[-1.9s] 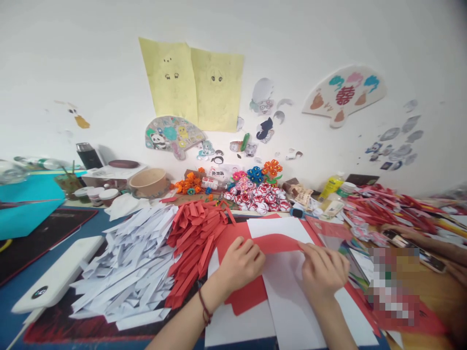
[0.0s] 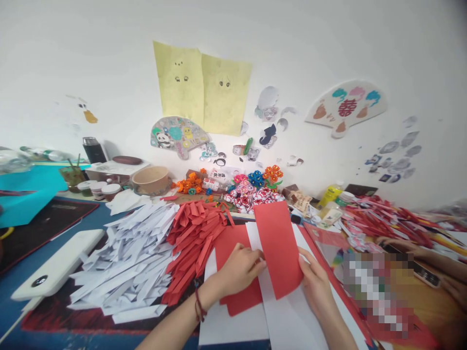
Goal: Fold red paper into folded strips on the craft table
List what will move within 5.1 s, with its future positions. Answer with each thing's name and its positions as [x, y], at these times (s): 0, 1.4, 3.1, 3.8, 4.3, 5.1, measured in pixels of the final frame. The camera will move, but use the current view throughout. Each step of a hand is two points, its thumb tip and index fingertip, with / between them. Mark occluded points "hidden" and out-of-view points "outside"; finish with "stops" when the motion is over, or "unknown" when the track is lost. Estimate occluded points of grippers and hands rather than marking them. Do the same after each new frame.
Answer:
red paper sheet: [278, 248] [270, 261] [284, 254] [270, 249] [265, 247] [271, 258]
left hand: [266, 262]/[263, 268] [265, 261]/[262, 274] [267, 268]/[270, 276] [261, 264]/[268, 270] [263, 260]/[267, 269] [271, 269]/[270, 282]
right hand: [300, 256]/[292, 246] [280, 269]/[265, 264] [310, 258]/[302, 247] [294, 273]/[296, 240] [292, 283]/[288, 243] [298, 260]/[287, 253]

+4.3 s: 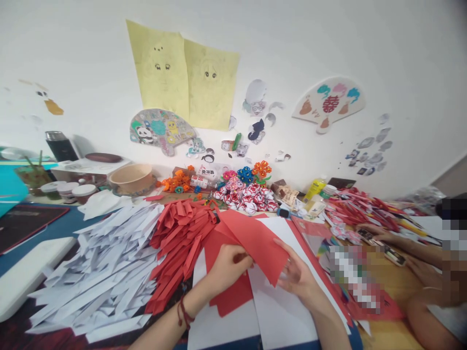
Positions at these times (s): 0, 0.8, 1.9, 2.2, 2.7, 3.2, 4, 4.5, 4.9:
red paper sheet: [254, 244] [260, 255] [265, 256] [267, 257] [273, 250] [268, 257] [260, 248] [262, 256] [265, 257]
left hand: [252, 258]/[256, 267] [260, 266]/[259, 280] [228, 222]/[232, 218] [239, 231]/[234, 219] [233, 226]/[241, 234] [245, 250]/[248, 229] [241, 239]/[241, 230] [243, 243]/[244, 232] [244, 243]/[244, 229]
right hand: [281, 279]/[276, 239] [286, 254]/[276, 248] unknown

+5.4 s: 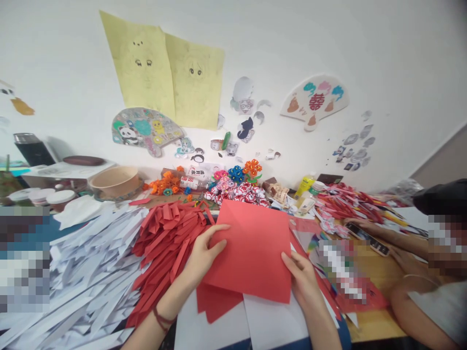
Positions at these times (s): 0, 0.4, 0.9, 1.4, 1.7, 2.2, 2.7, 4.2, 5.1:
red paper sheet: [250, 249] [250, 249] [252, 253] [254, 245] [256, 218] [242, 220] [246, 229] [241, 248] [238, 250]
left hand: [225, 241]/[228, 228] [224, 235]/[224, 222] [233, 249]/[231, 234] [228, 242]/[228, 224] [237, 235]/[244, 212] [235, 224]/[241, 220] [244, 232]/[241, 230] [223, 226]/[220, 230] [224, 230]/[225, 235]
right hand: [282, 255]/[278, 249] [282, 256]/[277, 248] [287, 256]/[286, 255] [295, 257]/[295, 258] [291, 237]/[290, 239] [266, 229]/[266, 224] [262, 225]/[262, 225] [254, 229]/[252, 232] [260, 229]/[259, 231]

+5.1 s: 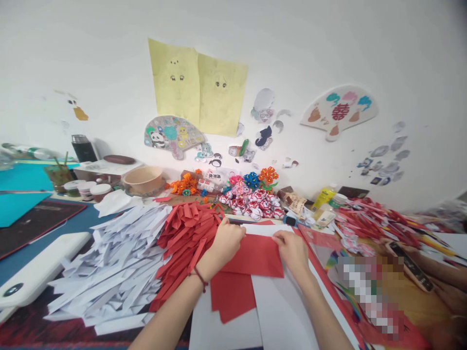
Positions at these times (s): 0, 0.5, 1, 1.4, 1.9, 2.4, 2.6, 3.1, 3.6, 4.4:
red paper sheet: [252, 255] [255, 253] [253, 263] [250, 267] [251, 277] [260, 271] [264, 268] [271, 262] [276, 258] [278, 240]
left hand: [239, 233]/[240, 239] [241, 232]/[238, 238] [240, 235]/[240, 238] [251, 241]/[250, 247] [253, 247]/[249, 253] [251, 248]/[249, 254] [252, 249]/[248, 254] [251, 248]/[246, 253] [249, 247]/[248, 252] [251, 234]/[257, 232]
right hand: [276, 237]/[274, 239] [271, 236]/[271, 242] [265, 240]/[263, 244] [260, 241]/[258, 243] [265, 241]/[260, 248] [271, 235]/[269, 241] [275, 234]/[272, 239] [283, 232]/[279, 235] [288, 230]/[285, 234] [292, 229]/[290, 229]

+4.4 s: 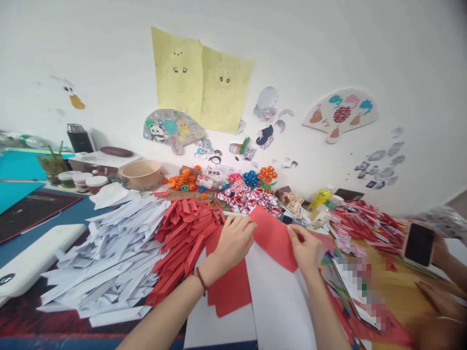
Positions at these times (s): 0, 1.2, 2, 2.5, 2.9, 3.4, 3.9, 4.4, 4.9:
red paper sheet: [276, 238] [267, 278] [262, 278] [259, 272] [257, 267] [257, 264] [257, 263] [254, 256] [255, 240]
left hand: [249, 231]/[256, 230] [247, 244]/[249, 247] [241, 238]/[243, 240] [238, 234]/[241, 237] [239, 229]/[239, 233] [240, 229]/[241, 233] [240, 228]/[241, 233] [238, 226]/[242, 230] [235, 218]/[238, 221]
right hand: [290, 228]/[288, 228] [259, 247]/[258, 255] unknown

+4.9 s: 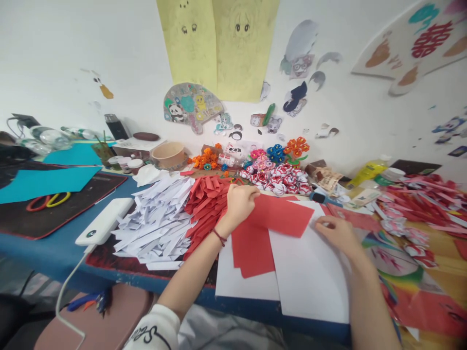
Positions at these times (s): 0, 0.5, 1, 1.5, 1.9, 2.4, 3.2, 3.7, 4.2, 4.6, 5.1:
red paper sheet: [279, 216] [287, 191] [289, 190] [292, 189] [288, 184] [283, 192] [270, 224] [262, 246] [265, 270] [263, 267] [267, 266]
left hand: [257, 195]/[260, 197] [256, 184]/[258, 185] [266, 203]/[267, 194] [279, 219]/[281, 200] [256, 194]/[254, 203] [250, 193]/[250, 199] [254, 203]/[254, 199] [256, 201]/[252, 211] [268, 214]/[263, 216] [264, 211]/[262, 220] [268, 214]/[268, 218]
right hand: [315, 225]/[313, 226] [294, 219]/[291, 206] [279, 208]/[273, 192] [278, 208]/[280, 193] [303, 201]/[292, 195] [303, 200]/[301, 191] [296, 207]/[298, 197] [282, 206]/[277, 206] [267, 218]/[265, 224] [273, 217]/[269, 222] [274, 215]/[271, 222]

